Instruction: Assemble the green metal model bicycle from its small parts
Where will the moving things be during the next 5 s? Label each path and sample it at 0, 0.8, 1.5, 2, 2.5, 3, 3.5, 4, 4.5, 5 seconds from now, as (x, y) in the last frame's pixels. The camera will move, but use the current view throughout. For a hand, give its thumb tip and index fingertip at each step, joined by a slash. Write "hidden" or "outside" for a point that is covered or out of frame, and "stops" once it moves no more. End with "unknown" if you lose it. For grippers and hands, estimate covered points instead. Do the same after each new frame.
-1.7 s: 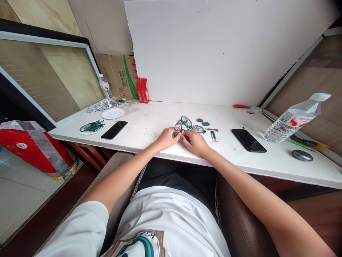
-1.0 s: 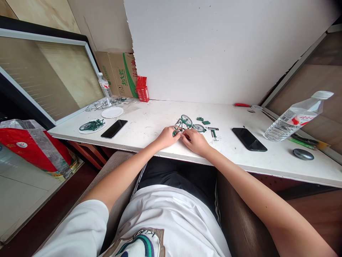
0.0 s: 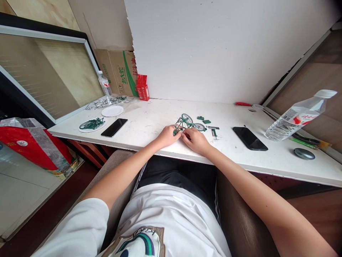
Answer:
green model bicycle frame with wheel: (182, 124) (182, 123) (182, 123) (182, 123) (183, 123) (183, 123) (182, 123) (174, 119) (179, 122) (179, 123)
small thin screwdriver: (185, 134) (185, 134) (185, 134) (185, 134) (185, 134) (185, 134) (186, 134) (183, 127) (186, 128) (187, 129)
left hand: (182, 132)/(183, 132) (181, 132)/(183, 132) (181, 132)/(183, 131) (181, 132)/(182, 132) (181, 132)/(183, 132) (181, 133)/(183, 132) (181, 133)/(183, 132) (177, 126)/(178, 124) (181, 129)/(182, 127) (184, 129)/(184, 128)
right hand: (183, 135)/(185, 139) (183, 135)/(185, 139) (183, 135)/(185, 139) (182, 135)/(185, 139) (182, 135)/(185, 139) (182, 135)/(185, 140) (183, 135)/(186, 139) (186, 130)/(186, 135) (183, 132)/(188, 131) (185, 131)/(189, 130)

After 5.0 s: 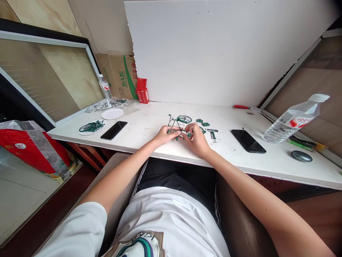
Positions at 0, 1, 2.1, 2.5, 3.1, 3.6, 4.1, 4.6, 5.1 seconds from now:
green model bicycle frame with wheel: (178, 126) (179, 127) (178, 127) (166, 121) (164, 121) (165, 121) (168, 121) (170, 121) (173, 122)
small thin screwdriver: (186, 132) (185, 132) (188, 132) (184, 134) (183, 138) (181, 141) stops
left hand: (183, 132)/(183, 131) (183, 132)/(183, 132) (182, 130)/(181, 134) (170, 122)/(172, 125) (169, 122)/(170, 124) (170, 122)/(171, 123) (172, 123)/(173, 126) (175, 124)/(175, 128) (178, 125)/(177, 128)
right hand: (184, 133)/(188, 133) (186, 134)/(190, 134) (188, 131)/(190, 135) (183, 135)/(180, 137) (183, 134)/(182, 131) (193, 120)/(193, 121) unknown

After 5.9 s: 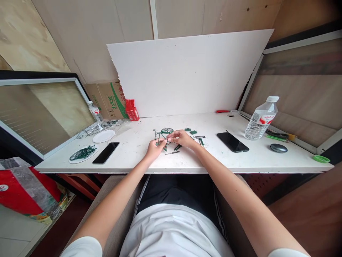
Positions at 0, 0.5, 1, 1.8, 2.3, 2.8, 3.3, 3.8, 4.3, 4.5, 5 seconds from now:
green metal chain guard piece: (177, 148) (177, 148) (177, 148) (177, 148) (177, 148) (177, 148) (177, 148) (178, 147) (176, 144) (175, 143) (173, 141)
right hand: (168, 140)/(167, 139) (168, 139)/(167, 140) (168, 141)/(167, 140) (169, 139)/(169, 137) (170, 137)/(167, 136) (178, 145)/(178, 144) (179, 149)/(181, 145) (181, 149)/(185, 145) unknown

